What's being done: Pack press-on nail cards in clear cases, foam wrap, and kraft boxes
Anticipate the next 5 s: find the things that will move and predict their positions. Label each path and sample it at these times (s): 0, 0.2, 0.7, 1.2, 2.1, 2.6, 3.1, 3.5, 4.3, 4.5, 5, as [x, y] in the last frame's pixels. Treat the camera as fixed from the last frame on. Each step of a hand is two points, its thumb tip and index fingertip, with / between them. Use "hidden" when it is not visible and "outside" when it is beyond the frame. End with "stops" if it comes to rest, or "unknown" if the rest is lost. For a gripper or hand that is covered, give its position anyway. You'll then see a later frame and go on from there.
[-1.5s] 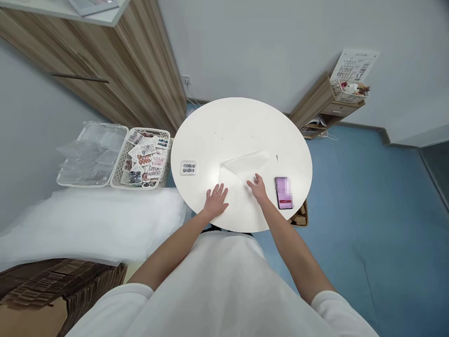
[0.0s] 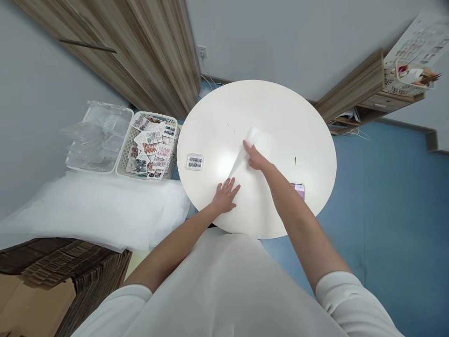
white foam wrap sheet: [248, 176] [248, 173] [248, 180] [245, 188] [245, 188] [245, 188] [256, 189] [257, 187] [254, 184] [253, 183] [254, 188]
clear case with press-on nails: [194, 162] [194, 162] [194, 162] [195, 163] [228, 177] [247, 204] [252, 207] stops
right hand: [248, 159]/[243, 141] [239, 164]/[227, 150] [252, 207]/[254, 192] [231, 193]/[232, 180] [239, 191]/[238, 178] [254, 217]/[252, 205] [250, 231]/[249, 224] [255, 223]/[251, 222] [263, 209]/[261, 208] [262, 209]/[262, 206] [264, 215]/[260, 207]

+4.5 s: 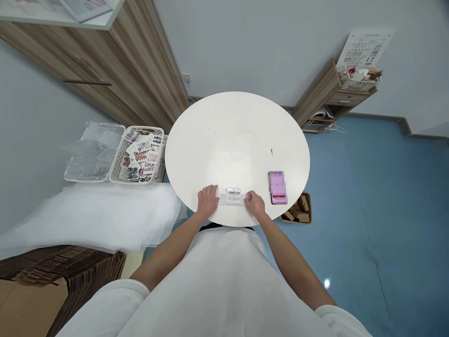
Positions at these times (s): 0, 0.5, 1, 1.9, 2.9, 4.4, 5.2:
white foam wrap sheet: [233, 174] [233, 177] [230, 181] [230, 187] [229, 188] [231, 189] [228, 195]
left hand: [217, 198]/[219, 189] [227, 208]/[232, 203] [225, 212]/[229, 205] [224, 205]/[224, 204] [223, 207]/[226, 197] [212, 193]/[209, 187] [220, 208]/[225, 200]
right hand: [247, 199]/[247, 196] [248, 203]/[243, 196] [237, 212]/[235, 206] [236, 204]/[235, 201] [236, 207]/[234, 196] [251, 196]/[253, 189] [236, 210]/[235, 203]

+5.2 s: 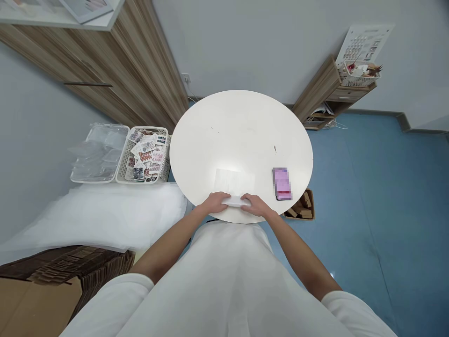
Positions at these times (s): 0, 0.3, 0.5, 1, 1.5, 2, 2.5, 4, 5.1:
white foam wrap sheet: [235, 192] [234, 187] [233, 185] [236, 186] [238, 188] [236, 188] [236, 187] [229, 185] [236, 185]
left hand: [226, 205]/[231, 198] [220, 190]/[217, 190] [216, 187]/[212, 182] [233, 198]/[236, 181] [231, 198]/[242, 185] [233, 203]/[241, 189] [233, 206]/[241, 192] [231, 206]/[221, 196] [239, 202]/[242, 195]
right hand: [243, 207]/[241, 200] [248, 189]/[250, 193] [253, 193]/[253, 192] [251, 200]/[259, 191] [250, 189]/[247, 178] [254, 203]/[261, 201] [249, 192]/[263, 193] [240, 198]/[239, 188] [240, 194]/[238, 187]

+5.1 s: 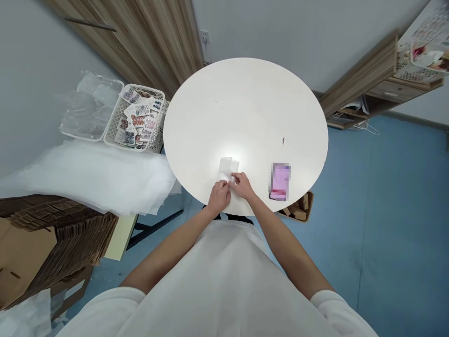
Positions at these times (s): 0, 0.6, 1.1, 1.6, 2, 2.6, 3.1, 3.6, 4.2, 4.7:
white foam wrap sheet: [228, 173] [228, 174] [225, 186] [227, 183] [227, 180] [227, 177] [226, 178] [199, 159] [178, 127] [176, 127]
left hand: [228, 192]/[233, 185] [227, 190]/[231, 177] [217, 201]/[228, 188] [220, 187]/[220, 184] [220, 183]/[217, 178] [219, 182]/[217, 178] [219, 184]/[218, 176] [189, 164]/[190, 161] [173, 141]/[171, 131] [172, 144]/[169, 132]
right hand: [231, 183]/[230, 176] [231, 186]/[225, 176] [226, 202]/[224, 185] [230, 185]/[231, 185] [234, 182]/[242, 175] [235, 183]/[236, 180] [235, 185]/[234, 180] [205, 165]/[206, 163] [183, 137]/[184, 133] [179, 140]/[184, 133]

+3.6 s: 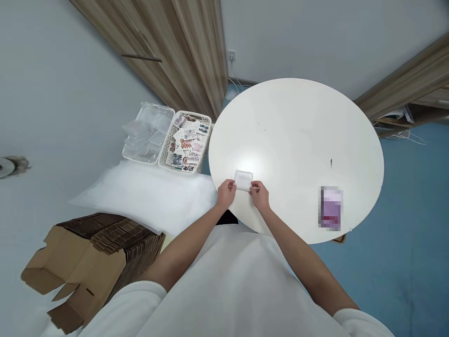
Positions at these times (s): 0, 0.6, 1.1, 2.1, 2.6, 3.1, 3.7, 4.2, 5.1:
white foam wrap sheet: [243, 181] [223, 149] stops
kraft cardboard box blank: [74, 271] [74, 271] [74, 271] [74, 271] [74, 271] [74, 271] [85, 269] [69, 276] [35, 301]
left hand: [235, 186]/[235, 183] [218, 163]/[217, 153] [218, 166]/[216, 155] [228, 193]/[234, 189] [222, 235]/[222, 225] [124, 282]/[122, 273] [113, 287]/[116, 280] [95, 300]/[106, 286] [56, 336]/[76, 315]
right hand: [252, 188]/[251, 185] [229, 159]/[229, 155] [226, 163]/[230, 155] [248, 209]/[247, 200] [231, 226]/[227, 219] [156, 252]/[148, 246] [105, 257]/[111, 250] [78, 259]/[82, 259] outside/[16, 295]

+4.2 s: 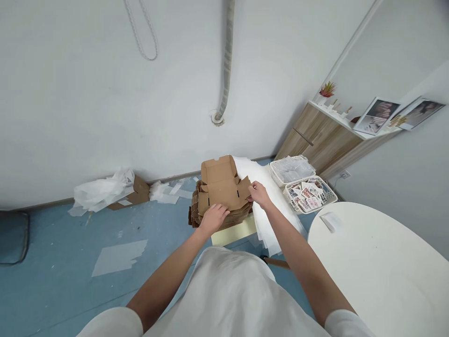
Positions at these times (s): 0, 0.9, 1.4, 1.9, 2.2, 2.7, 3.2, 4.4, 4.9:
kraft cardboard box blank: [222, 186] [229, 184] [247, 197] [332, 253] [391, 313] [377, 319] [369, 301] [368, 298] [361, 296]
left hand: [229, 212]/[228, 211] [229, 209]/[233, 209] [244, 221]/[240, 211] [301, 251]/[292, 234] [357, 294]/[350, 278] [351, 291]/[347, 285] [334, 274]/[336, 267] [333, 282]/[336, 292] [332, 290]/[344, 287]
right hand: [249, 188]/[250, 190] [244, 192]/[252, 180] [281, 208]/[280, 202] [390, 302]/[384, 280] outside outside outside [392, 330]/[390, 317] [388, 335]/[381, 315]

